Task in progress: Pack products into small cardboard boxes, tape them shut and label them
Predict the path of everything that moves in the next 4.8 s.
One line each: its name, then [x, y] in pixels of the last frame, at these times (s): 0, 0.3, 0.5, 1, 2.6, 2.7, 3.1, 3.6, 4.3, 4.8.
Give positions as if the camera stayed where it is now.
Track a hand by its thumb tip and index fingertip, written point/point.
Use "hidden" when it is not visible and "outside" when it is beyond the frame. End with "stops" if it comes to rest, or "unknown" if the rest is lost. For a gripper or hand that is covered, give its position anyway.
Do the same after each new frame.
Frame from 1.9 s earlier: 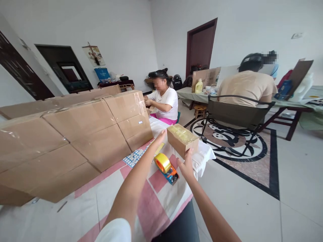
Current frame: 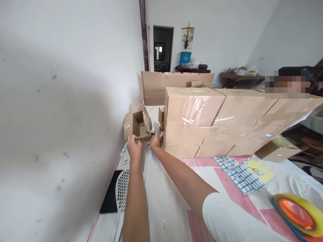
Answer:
small cardboard box with tape-covered flaps: [138, 125] [135, 127] [138, 126] [135, 155] outside [236, 241] [232, 224] [226, 215] [229, 224] [233, 226]
white printed product pouch: hidden [154, 127] [161, 134] [189, 162] [272, 241] [272, 241] [272, 241] hidden hidden hidden
left hand: [139, 138]/[139, 140] [137, 144]/[138, 142] [138, 143]/[138, 143] [137, 179]/[122, 193] [190, 240]/[175, 218] unknown

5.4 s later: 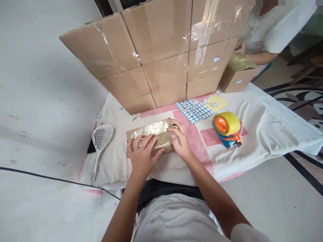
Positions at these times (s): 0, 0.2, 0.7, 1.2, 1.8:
right hand: [171, 135]/[166, 132] [171, 136]/[166, 131] [171, 135]/[165, 129] [172, 142]/[166, 128] [173, 143]/[167, 129]

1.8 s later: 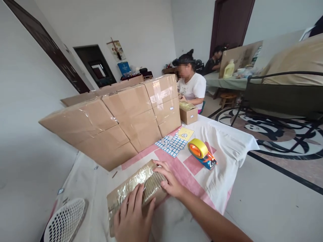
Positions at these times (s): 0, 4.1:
small cardboard box with tape-covered flaps: [137, 192] [138, 202]

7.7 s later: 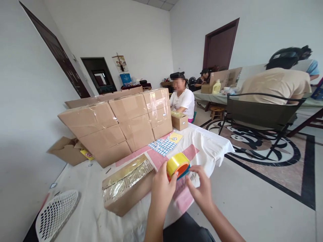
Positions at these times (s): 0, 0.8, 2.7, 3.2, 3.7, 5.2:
orange and blue tape dispenser with yellow tape: [179, 167] [181, 164] [217, 197] [189, 156] [188, 153] [188, 153]
left hand: [174, 171]/[169, 160] [176, 177]/[177, 174] unknown
right hand: [186, 174]/[186, 166] [182, 156]/[177, 158] [213, 176]/[216, 184] [188, 147]/[188, 151] [184, 171]/[184, 170] [124, 165]/[126, 164]

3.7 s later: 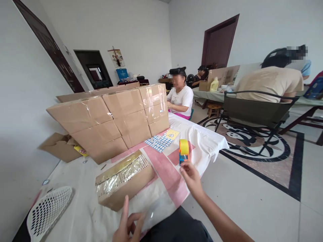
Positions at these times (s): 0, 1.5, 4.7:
left hand: [143, 212]/[123, 197] [118, 186]/[109, 179] [122, 193]/[127, 182]
right hand: [180, 168]/[180, 166] [119, 162]/[121, 161] [157, 149]/[157, 150]

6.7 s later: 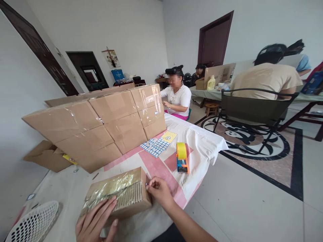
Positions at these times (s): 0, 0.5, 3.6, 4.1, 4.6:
small cardboard box with tape-covered flaps: [117, 196] [117, 197] [200, 135] [180, 125] [165, 120]
small blue-edged label sticker: [147, 186] [148, 187] hidden [187, 132] [166, 123]
left hand: [114, 217]/[117, 203] [114, 217]/[116, 205] [162, 145]/[163, 144] unknown
right hand: [145, 187]/[149, 187] [146, 187]/[144, 187] [204, 155]/[211, 145] [184, 141]/[187, 131] [161, 136]/[162, 136]

